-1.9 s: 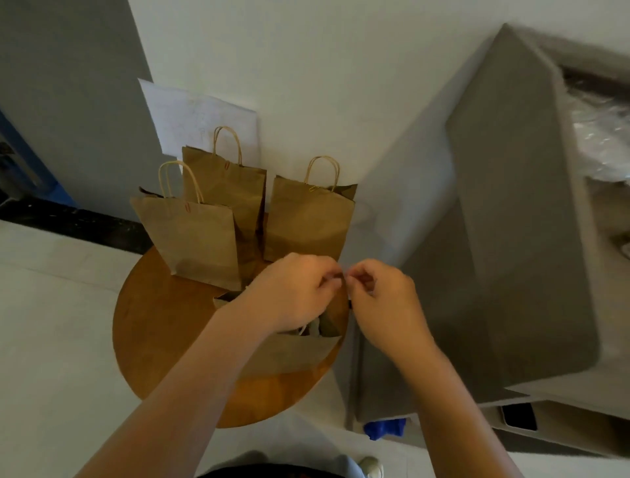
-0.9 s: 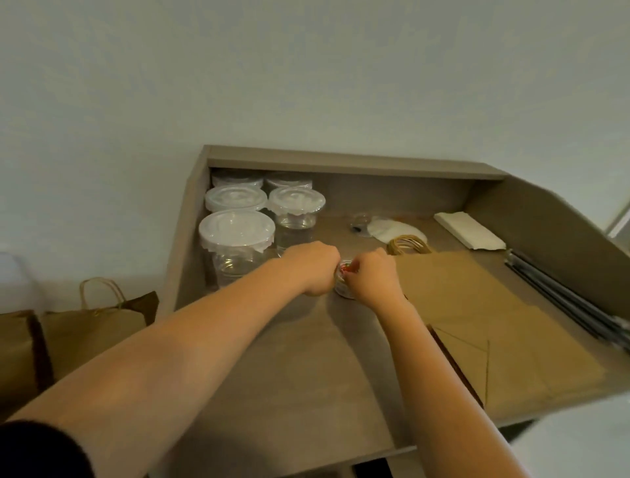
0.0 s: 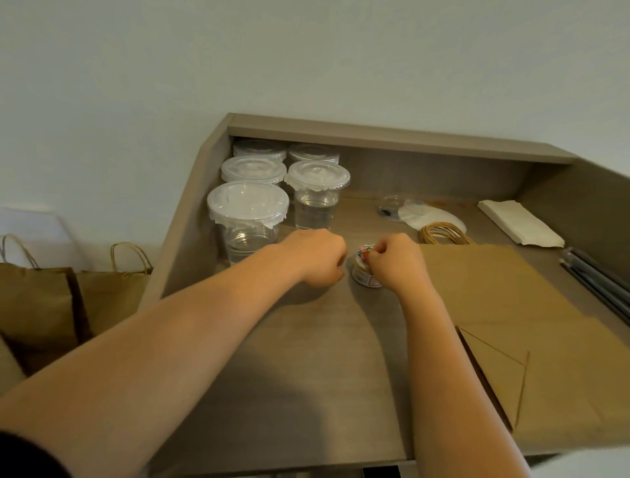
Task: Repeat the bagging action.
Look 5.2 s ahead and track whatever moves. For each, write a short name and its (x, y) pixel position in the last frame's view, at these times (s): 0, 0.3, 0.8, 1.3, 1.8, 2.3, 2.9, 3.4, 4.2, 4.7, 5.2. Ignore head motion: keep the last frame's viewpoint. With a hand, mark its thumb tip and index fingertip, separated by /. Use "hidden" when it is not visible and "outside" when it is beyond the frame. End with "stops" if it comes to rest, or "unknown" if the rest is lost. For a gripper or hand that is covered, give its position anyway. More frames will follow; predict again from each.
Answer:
brown paper bag: outside outside outside outside outside outside outside outside outside outside (15, 465)
small paper clip: hidden hidden (358, 224) (125, 280) hidden hidden hidden hidden (19, 429) hidden hidden
left hand: (343, 263)/(337, 262) (343, 263)/(337, 262) (361, 235)/(352, 235) (143, 285)/(146, 306) outside outside (11, 441)/(30, 404) (17, 434)/(31, 436) (21, 431)/(8, 453) (21, 431)/(10, 449) (18, 408)/(26, 411)
right hand: (376, 252)/(373, 259) (360, 248)/(358, 253) (360, 208)/(357, 209) (122, 263)/(104, 279) outside (18, 472)/outside (66, 431)/(61, 436) (11, 433)/outside (26, 419)/(14, 429) (19, 429)/(23, 427) (44, 399)/(54, 390)

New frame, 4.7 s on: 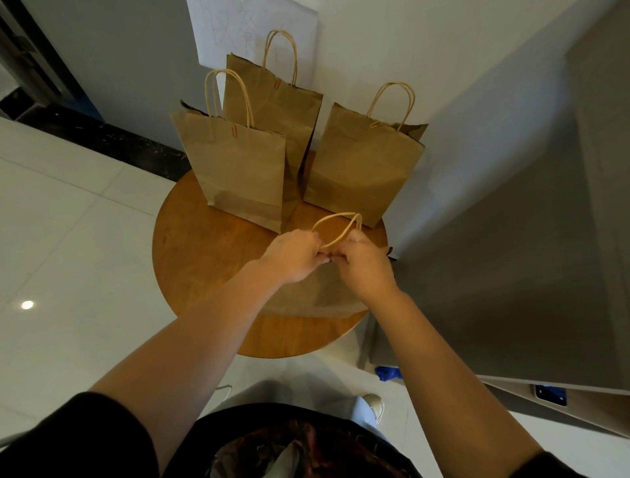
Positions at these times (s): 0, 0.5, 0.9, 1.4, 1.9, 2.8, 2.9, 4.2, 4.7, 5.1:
brown paper bag: (320, 289) (321, 278) (343, 219) (340, 208) (391, 260) stops
brown paper bag: outside outside outside outside outside outside outside outside (628, 185) (411, 259)
left hand: (330, 253)/(321, 263) (328, 233)/(325, 236) (351, 178)/(351, 181) (346, 159)/(350, 159) (478, 169)/(458, 170) outside outside outside outside unknown
right hand: (331, 251)/(325, 249) (345, 233)/(345, 227) (370, 180)/(370, 185) (367, 180)/(363, 171) (466, 206)/(475, 226) outside outside outside unknown

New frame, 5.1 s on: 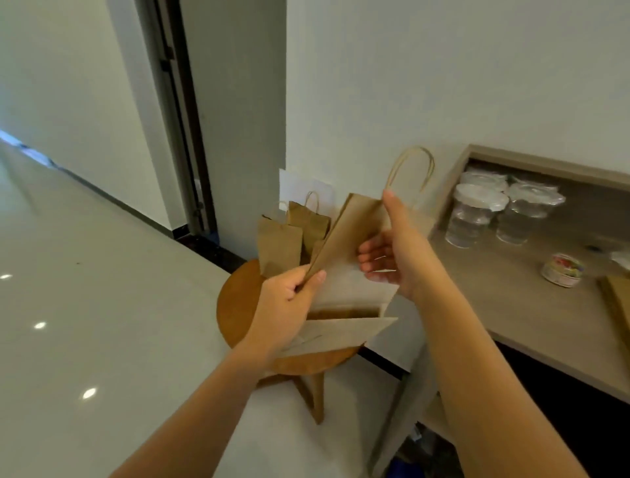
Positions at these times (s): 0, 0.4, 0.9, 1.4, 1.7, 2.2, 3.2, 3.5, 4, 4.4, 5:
brown paper bag: (345, 276) (298, 276) (314, 258) (329, 283) (327, 286) (325, 312) (324, 354) (319, 347) (323, 344) stops
left hand: (322, 271)/(321, 292) (268, 275)/(273, 283) (285, 206)/(318, 221) (312, 243)/(317, 248) (281, 248)/(282, 254) (283, 272)/(283, 267) (283, 287)/(283, 288) (284, 280)/(283, 278) (364, 197)/(369, 194) (460, 197)/(466, 187) (468, 203)/(477, 183)
right hand: (386, 190)/(358, 245) (317, 209)/(296, 246) (317, 233)/(324, 236) (325, 247)/(330, 250) (355, 269)/(352, 273) (349, 275)/(344, 277) (351, 288)/(355, 286) (340, 285)/(347, 281) (366, 208)/(372, 204) (473, 206)/(484, 194) (466, 199)/(496, 184)

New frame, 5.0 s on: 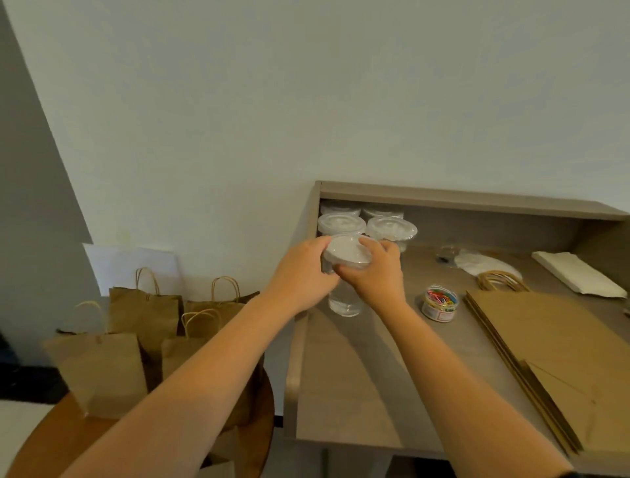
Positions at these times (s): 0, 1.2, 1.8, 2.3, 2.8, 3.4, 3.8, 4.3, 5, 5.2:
brown paper bag: (222, 458) (222, 458) outside outside outside outside stops
lidded clear plastic cup: (346, 271) (138, 402) (179, 402) (168, 439) (192, 473) (199, 460) stops
left hand: (341, 272)/(342, 242) (141, 442)/(149, 371) (177, 450)/(170, 443) outside/(173, 404) outside/(160, 419) (172, 395)/(186, 390) (250, 391)/(267, 385) (490, 454)/(462, 452) (615, 298)/(610, 303) (601, 294)/(601, 299)
right hand: (335, 261)/(360, 233) (84, 430)/(140, 344) (151, 424)/(189, 357) (143, 468)/(177, 400) outside/(208, 432) (171, 400)/(180, 400) (223, 409)/(226, 400) (521, 470)/(506, 418) outside/(627, 310) (611, 283)/(607, 291)

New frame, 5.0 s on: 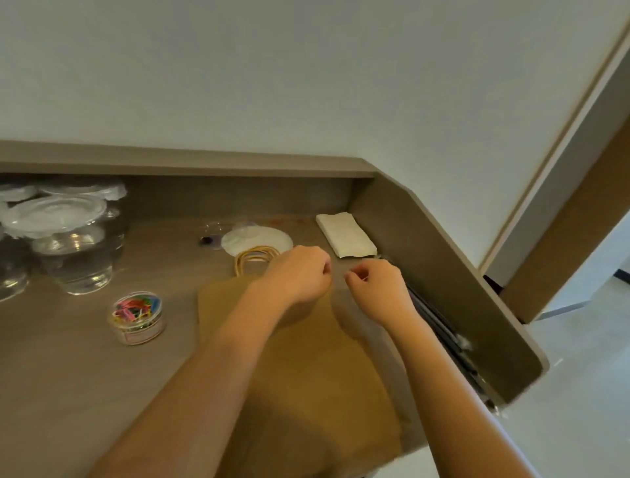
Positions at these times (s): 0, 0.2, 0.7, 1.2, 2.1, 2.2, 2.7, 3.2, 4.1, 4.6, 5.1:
white paper napkin: (345, 235) (345, 235) (345, 228) (348, 228) (344, 268) (344, 270) (324, 268) (101, 371) outside outside hidden
wrapped black straw: hidden hidden hidden hidden (384, 279) (386, 281) (337, 271) (76, 391) hidden outside hidden
left hand: (330, 271)/(331, 275) (335, 262)/(338, 267) (333, 255)/(335, 262) (347, 225)/(345, 244) (341, 260)/(338, 252) (342, 261)/(338, 253) (344, 261)/(343, 246) (83, 390)/(85, 349) unknown
right hand: (347, 271)/(346, 279) (349, 248)/(350, 254) (347, 243)/(353, 253) (352, 243)/(354, 254) (392, 291)/(391, 289) (384, 288)/(389, 291) (331, 246)/(334, 254) (62, 340)/(61, 323) unknown

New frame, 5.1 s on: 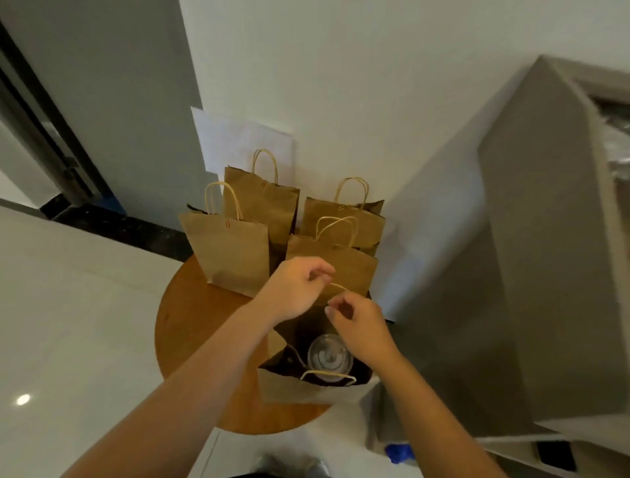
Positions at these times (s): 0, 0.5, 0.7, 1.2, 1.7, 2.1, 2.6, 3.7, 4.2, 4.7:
pink paper clip: hidden hidden hidden hidden hidden hidden outside outside (466, 270) (334, 361)
left hand: (327, 272)/(338, 266) outside outside outside outside outside outside outside (466, 269)/(458, 275) (291, 397)/(296, 303)
right hand: (325, 304)/(324, 306) outside outside outside outside outside outside outside (464, 262)/(466, 274) (341, 357)/(335, 354)

